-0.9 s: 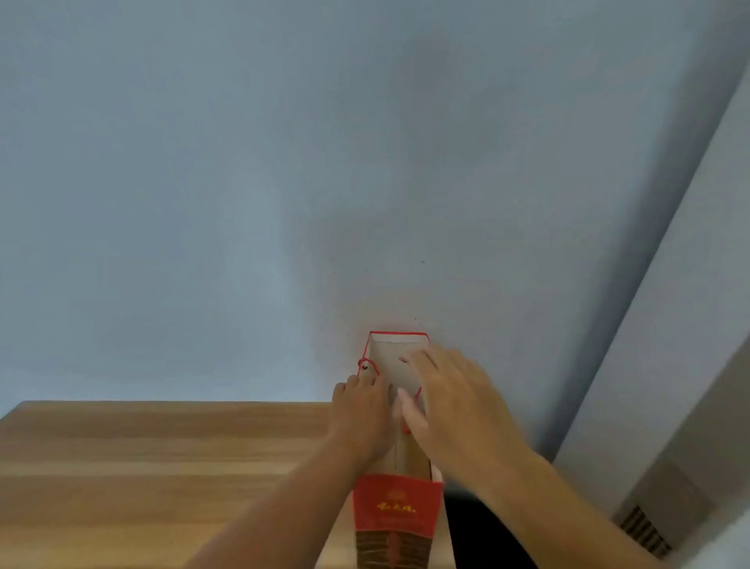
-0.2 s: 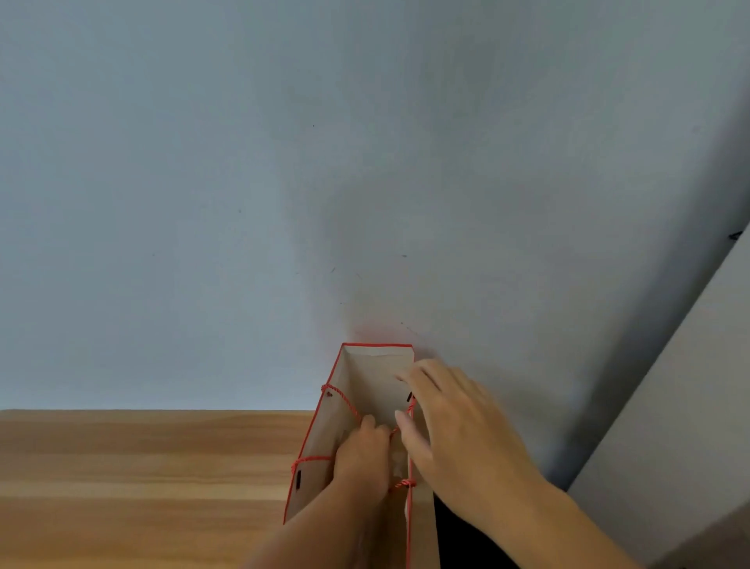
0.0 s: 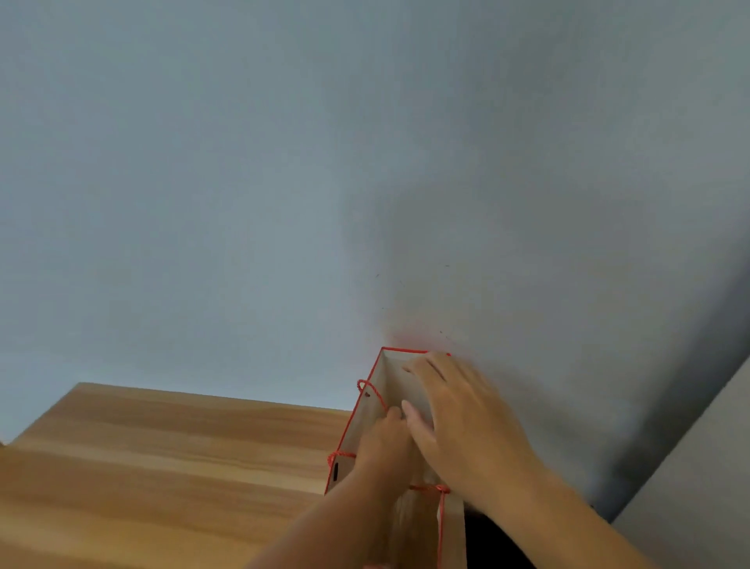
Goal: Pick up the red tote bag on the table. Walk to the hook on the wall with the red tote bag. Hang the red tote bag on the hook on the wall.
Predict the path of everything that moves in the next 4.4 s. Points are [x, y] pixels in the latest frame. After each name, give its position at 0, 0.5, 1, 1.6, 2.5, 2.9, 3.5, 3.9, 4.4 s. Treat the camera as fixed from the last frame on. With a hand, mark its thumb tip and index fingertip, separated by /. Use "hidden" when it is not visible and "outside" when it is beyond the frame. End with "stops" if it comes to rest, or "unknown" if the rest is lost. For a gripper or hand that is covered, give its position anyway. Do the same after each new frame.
red paper tote bag: [393, 481] outside outside hidden outside outside outside outside outside
left hand: [415, 432]/[413, 406] [181, 396]/[202, 397] outside outside outside outside outside outside outside
right hand: [407, 402]/[407, 370] [147, 441]/[139, 397] outside unknown

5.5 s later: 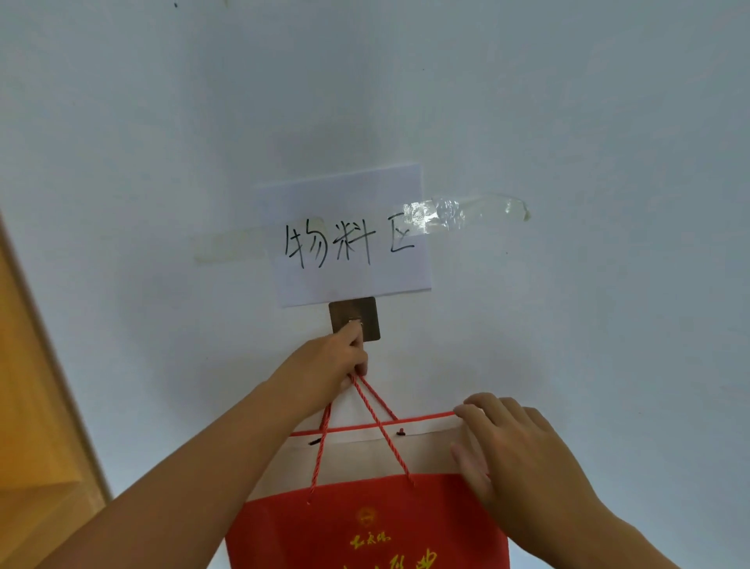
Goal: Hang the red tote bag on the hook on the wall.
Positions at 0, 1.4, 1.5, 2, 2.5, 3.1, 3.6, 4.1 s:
red paper tote bag: [369, 504] [373, 506] [372, 505] [373, 507] [376, 505] [374, 501] [357, 508] [369, 521]
left hand: [357, 378]/[365, 370] [359, 358]/[365, 355] [358, 360]/[363, 356] [364, 363]/[354, 349] [357, 359]/[356, 353] [354, 358]/[357, 352] [351, 360]/[348, 349] [352, 374]/[345, 361]
right hand: [462, 455]/[465, 429] [495, 472]/[500, 451] [497, 474]/[502, 453] [490, 481]/[491, 451] [479, 485]/[483, 458] [361, 388]/[361, 366] [358, 352]/[363, 356] [363, 368]/[370, 373]

